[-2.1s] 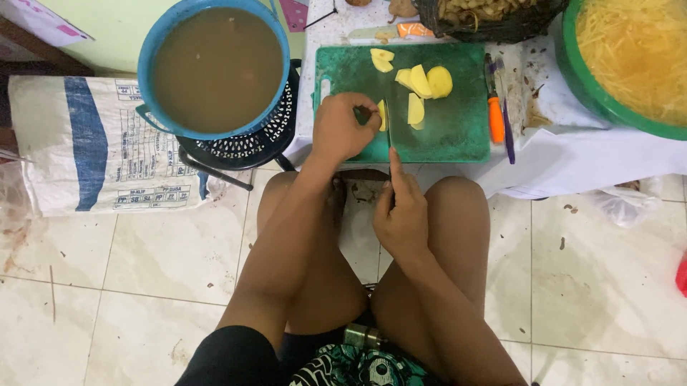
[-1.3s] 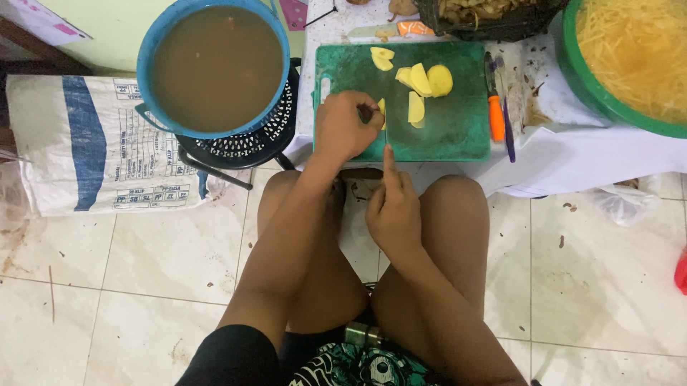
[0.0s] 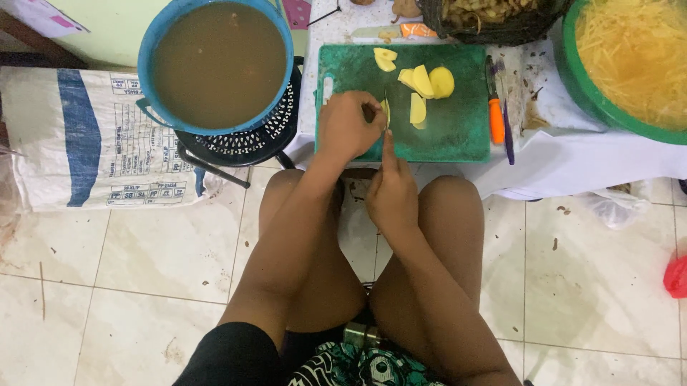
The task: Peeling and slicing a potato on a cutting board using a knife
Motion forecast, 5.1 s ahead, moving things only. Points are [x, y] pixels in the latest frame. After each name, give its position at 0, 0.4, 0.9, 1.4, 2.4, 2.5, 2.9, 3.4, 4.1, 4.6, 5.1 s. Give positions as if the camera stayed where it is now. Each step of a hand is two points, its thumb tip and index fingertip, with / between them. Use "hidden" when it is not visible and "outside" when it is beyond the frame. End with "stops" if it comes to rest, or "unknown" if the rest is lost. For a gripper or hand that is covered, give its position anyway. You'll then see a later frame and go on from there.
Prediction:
black-handled kitchen knife: [388, 123] [388, 133] [405, 152] [398, 143] [388, 131] [389, 129] [388, 131] [387, 123] [393, 152] [405, 146] [391, 138]
right hand: [385, 171]/[390, 131] [386, 181]/[390, 142] [407, 200]/[409, 162] [399, 188]/[401, 150] [384, 183]/[391, 141] [384, 178]/[391, 137] [384, 180]/[391, 140] [384, 171]/[389, 132] [396, 202]/[397, 163] [407, 188]/[410, 151] [389, 185]/[391, 146]

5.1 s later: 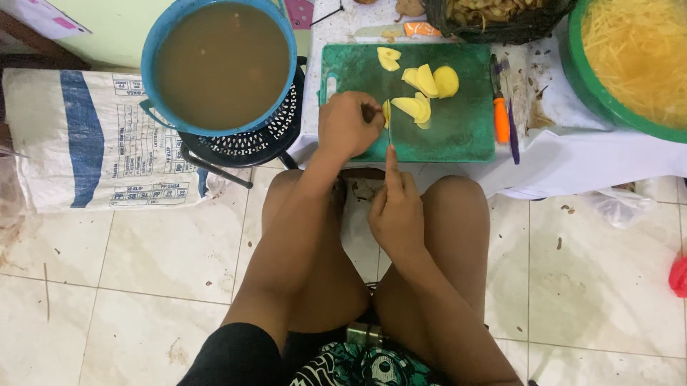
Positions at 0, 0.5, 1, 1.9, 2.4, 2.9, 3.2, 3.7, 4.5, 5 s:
black-handled kitchen knife: [391, 138] [389, 139] [390, 137] [390, 137] [390, 135] [388, 131] [389, 125] [390, 148] [396, 156] [388, 150]
left hand: [377, 115]/[375, 111] [377, 117]/[375, 113] [377, 116]/[376, 110] [376, 118]/[377, 117] [375, 119]/[382, 115] [374, 120]/[381, 116] [372, 120]/[380, 115] [375, 122]/[380, 115] [378, 120]/[389, 107] [368, 117]/[381, 107]
right hand: [389, 186]/[391, 147] [387, 187]/[392, 147] [388, 186]/[391, 146] [387, 186]/[391, 146] [386, 184]/[392, 144] [385, 179]/[390, 139] [386, 173]/[392, 132] [394, 196]/[396, 157] [406, 198]/[401, 163] [400, 180]/[391, 146]

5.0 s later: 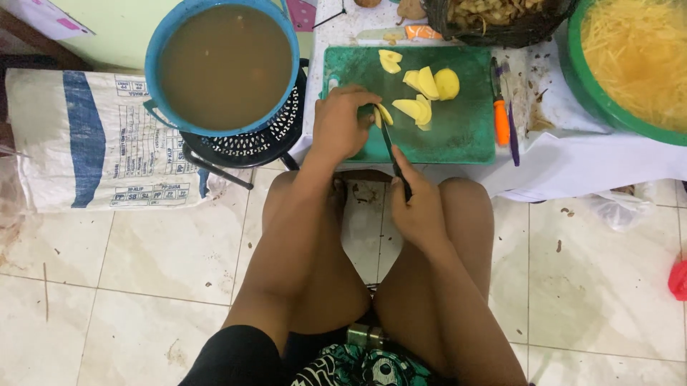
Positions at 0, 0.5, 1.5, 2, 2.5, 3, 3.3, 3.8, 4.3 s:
black-handled kitchen knife: [390, 149] [390, 144] [419, 139] [417, 145] [419, 144] [396, 171] [422, 159] [398, 151] [402, 141]
narrow peeled potato wedge: [378, 118] [377, 117] [386, 121] [391, 117] [385, 119] [377, 121] [395, 112] [395, 112] [381, 106]
left hand: [369, 116]/[382, 107] [372, 121]/[376, 92] [384, 117]/[385, 104] [391, 126]/[394, 103] [394, 111]/[386, 96] [356, 93]/[362, 83] [377, 114]/[382, 102] [375, 102]/[380, 102] [379, 107]/[381, 110]
right hand: [401, 180]/[393, 145] [402, 163]/[395, 128] [421, 165]/[427, 132] [421, 172]/[425, 140] [424, 170]/[428, 140] [405, 207]/[396, 173] [425, 192]/[422, 162] [407, 180]/[392, 153] [408, 173]/[397, 146]

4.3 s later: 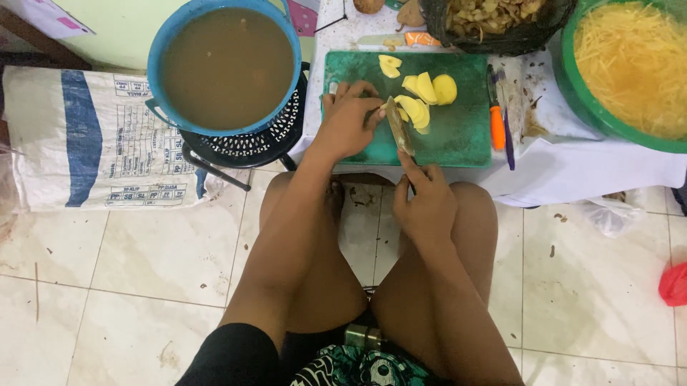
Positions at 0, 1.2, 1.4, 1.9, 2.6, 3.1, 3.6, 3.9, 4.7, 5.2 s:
black-handled kitchen knife: [404, 146] [398, 149] [397, 151] [390, 152] [390, 152] [388, 151] [383, 142] [383, 139] [381, 134] [382, 147]
narrow peeled potato wedge: [383, 112] [377, 125] stops
left hand: [381, 113]/[383, 116] [367, 121]/[382, 122] [370, 122]/[387, 105] [372, 120]/[371, 121] stops
right hand: [409, 177]/[398, 151] [403, 178]/[398, 151] [405, 177]/[399, 150] [397, 176]/[393, 144] [394, 182]/[392, 147] [392, 180]/[391, 147] [387, 178]/[386, 145] [385, 178]/[386, 143] [381, 172]/[383, 137] [386, 183]/[386, 149]

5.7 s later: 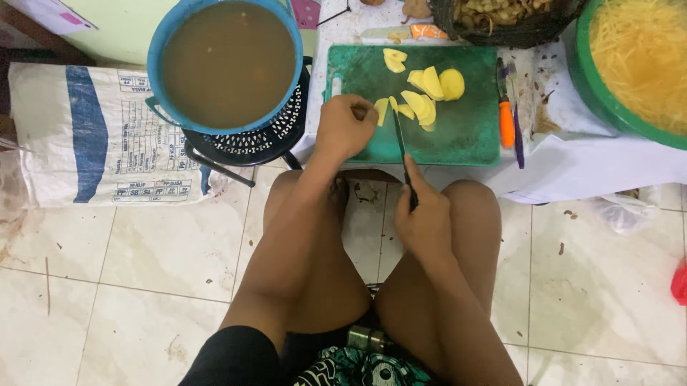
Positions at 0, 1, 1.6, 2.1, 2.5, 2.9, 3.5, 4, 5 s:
black-handled kitchen knife: [403, 151] [410, 134] [414, 139] [398, 151] [405, 166] [462, 169] [415, 139] [438, 132] [444, 134]
narrow peeled potato wedge: [381, 110] [387, 106] [387, 110] [395, 108] [390, 110] [384, 112] [385, 108] [389, 99] hidden
bunch of thin half-moon potato slices: [421, 108] [421, 108] [421, 108] [421, 108] [421, 108] [421, 108] [401, 93] [401, 82] [405, 82]
left hand: [368, 115]/[371, 111] [381, 115]/[385, 103] [400, 108]/[408, 97] [391, 116]/[401, 100] [391, 100]/[391, 84] [376, 123]/[376, 110] [387, 120]/[387, 105] [399, 106]/[397, 87] [397, 97]/[393, 89]
right hand: [409, 189]/[408, 155] [415, 164]/[414, 130] [415, 176]/[415, 142] [406, 179]/[396, 152] [412, 189]/[409, 164] [465, 193]/[472, 173] [418, 164]/[424, 141] [451, 158]/[449, 136] [452, 163]/[456, 139]

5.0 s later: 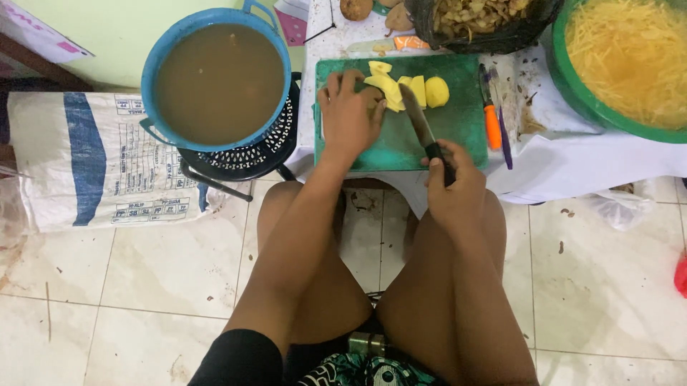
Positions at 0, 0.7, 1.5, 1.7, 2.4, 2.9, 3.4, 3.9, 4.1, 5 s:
black-handled kitchen knife: [426, 137] [411, 120] [450, 68] [436, 67] [406, 113] [403, 108] [384, 157] [377, 148] [377, 147] [374, 140]
round peeled potato chunk: [437, 91] [437, 91] [434, 92] [432, 93] [396, 141] [365, 141] [368, 138] stops
left hand: [381, 105]/[377, 98] [353, 88]/[361, 79] [390, 116]/[392, 105] [391, 111]/[392, 102] [368, 125]/[371, 113] [352, 135]/[360, 126] [359, 135]/[360, 132] stops
right hand: [436, 164]/[439, 142] [430, 135]/[418, 122] [430, 100]/[458, 94] [423, 102]/[445, 88] [393, 150]/[413, 144] [375, 137]/[391, 136] [386, 184]/[394, 151] [384, 190]/[380, 154] [384, 192]/[379, 155] [378, 184]/[379, 145]

